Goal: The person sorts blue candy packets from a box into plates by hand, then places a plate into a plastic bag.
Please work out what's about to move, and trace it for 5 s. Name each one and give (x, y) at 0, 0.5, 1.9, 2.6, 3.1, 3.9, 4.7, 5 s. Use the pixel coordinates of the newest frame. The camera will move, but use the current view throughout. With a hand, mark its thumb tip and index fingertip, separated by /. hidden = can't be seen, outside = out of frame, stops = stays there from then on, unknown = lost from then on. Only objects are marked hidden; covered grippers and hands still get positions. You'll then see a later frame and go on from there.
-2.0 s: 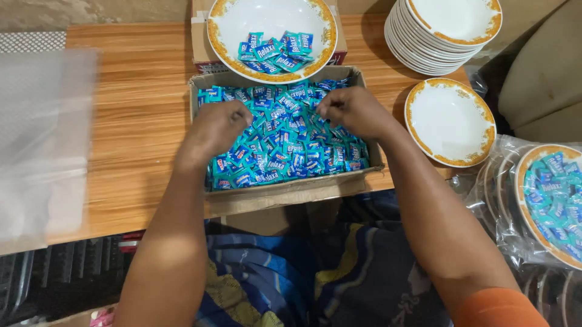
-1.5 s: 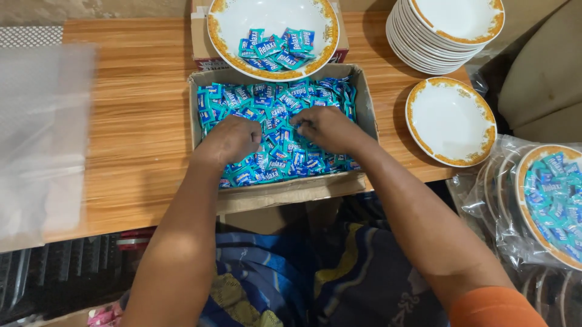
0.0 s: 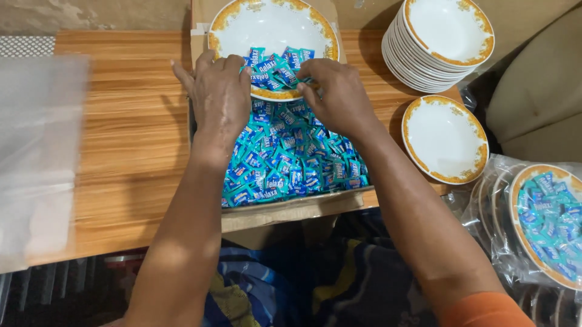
left hand: (246, 68)/(243, 70) (240, 64)/(240, 50) (236, 71)/(240, 57) (233, 77)/(238, 68) (234, 78)/(238, 70) (246, 77)/(242, 64) (230, 105)/(233, 113) (268, 157)/(268, 140)
right hand: (299, 85)/(299, 79) (276, 96)/(274, 63) (257, 66)/(258, 44) (277, 60)/(275, 49) (247, 65)/(247, 53) (330, 98)/(316, 95) (328, 130)/(318, 125) (311, 153)/(296, 135)

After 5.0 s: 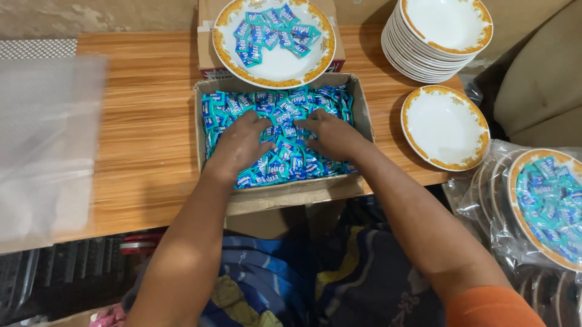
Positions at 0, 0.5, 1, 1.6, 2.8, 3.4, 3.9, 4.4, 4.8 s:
blue candy packet: hidden (308, 119) (314, 81) (273, 52) (273, 52) hidden hidden hidden hidden
blue candy packet: hidden hidden hidden hidden (308, 117) (277, 53) stops
left hand: (269, 144)/(269, 128) (262, 123)/(265, 121) (250, 81)/(250, 80) (254, 85)/(254, 75) (254, 128)/(258, 129) (256, 83)/(244, 89) (268, 103)/(265, 109) (273, 145)/(268, 135) (265, 133)/(261, 120)
right hand: (310, 139)/(295, 123) (316, 108)/(312, 111) (323, 75)/(324, 77) (334, 72)/(327, 72) (321, 111)/(318, 111) (329, 74)/(320, 73) (314, 114)/(309, 114) (298, 140)/(297, 126) (310, 122)/(310, 115)

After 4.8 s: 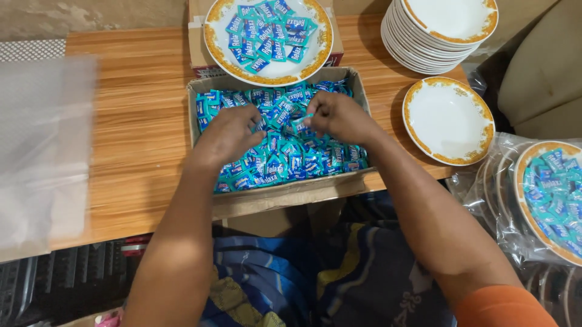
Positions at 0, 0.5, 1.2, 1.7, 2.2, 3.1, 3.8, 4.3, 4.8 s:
blue candy packet: (301, 124) (280, 62) (277, 67) (277, 67) (277, 67) hidden hidden hidden hidden
blue candy packet: (257, 125) (256, 85) hidden hidden hidden hidden hidden hidden hidden
blue candy packet: hidden hidden hidden hidden hidden hidden hidden (251, 132) (253, 96)
left hand: (262, 135)/(258, 121) (258, 98)/(250, 86) (259, 124)/(264, 126) (271, 144)/(272, 130) (257, 131)/(260, 125) (245, 82)/(244, 71) (247, 143)/(251, 124) (247, 138)/(250, 127) (249, 97)/(244, 91)
right hand: (309, 122)/(308, 114) (316, 77)/(314, 59) (316, 118)/(311, 118) (310, 138)/(306, 121) (306, 133)/(301, 124) (330, 73)/(321, 78) (307, 138)/(292, 116) (297, 130)/(291, 129) (315, 85)/(318, 74)

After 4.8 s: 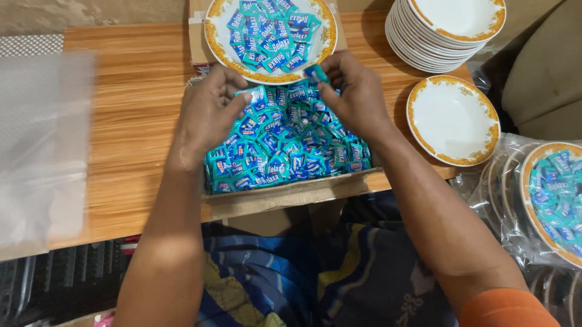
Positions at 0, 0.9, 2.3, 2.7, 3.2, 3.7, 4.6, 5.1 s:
left hand: (249, 96)/(244, 90) (243, 111)/(249, 112) (246, 70)/(243, 71) (266, 88)/(272, 74) (262, 118)/(264, 114) (263, 134)/(269, 127) (247, 72)/(250, 72) (242, 79)/(237, 85)
right hand: (317, 84)/(320, 72) (322, 99)/(316, 98) (327, 68)/(325, 62) (318, 72)/(307, 55) (318, 113)/(309, 111) (309, 132)/(300, 125) (324, 70)/(320, 51) (343, 68)/(342, 77)

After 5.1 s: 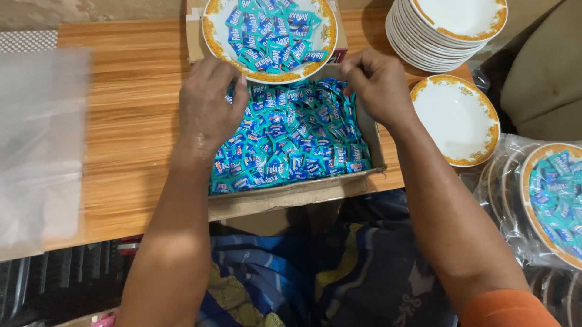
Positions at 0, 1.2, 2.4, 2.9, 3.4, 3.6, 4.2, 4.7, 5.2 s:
blue candy packet: hidden hidden hidden hidden hidden hidden hidden (259, 134) (251, 70)
blue candy packet: hidden hidden hidden hidden hidden hidden hidden (308, 128) (324, 59)
left hand: (241, 76)/(237, 82) (214, 82)/(213, 74) (248, 54)/(252, 35) (256, 51)/(259, 47) (270, 67)/(268, 68) (267, 126)/(265, 130) (271, 147)/(271, 135) (252, 131)/(255, 123) (236, 77)/(239, 70)
right hand: (345, 66)/(344, 75) (326, 93)/(317, 82) (262, 61)/(271, 32) (297, 82)/(288, 61) (349, 85)/(368, 103) (347, 143)/(344, 130) (305, 157)/(297, 125) (316, 125)/(312, 118) (336, 64)/(334, 62)

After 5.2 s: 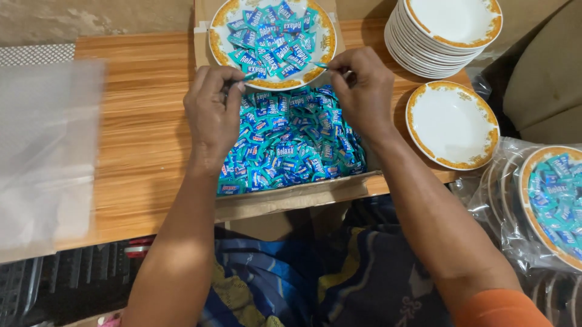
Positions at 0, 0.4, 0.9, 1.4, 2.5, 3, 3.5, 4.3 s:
blue candy packet: hidden hidden hidden (279, 142) (250, 81) hidden hidden hidden
left hand: (239, 82)/(242, 76) (264, 87)/(272, 80) (274, 104)/(267, 103) (280, 151)/(282, 138) (256, 88)/(234, 80) (248, 80)/(245, 67) (265, 150)/(261, 137) (248, 100)/(242, 88)
right hand: (333, 70)/(331, 68) (312, 74)/(308, 78) (328, 104)/(325, 101) (314, 158)/(310, 151) (327, 76)/(331, 73) (329, 73)/(331, 62) (336, 150)/(326, 145) (320, 103)/(317, 99)

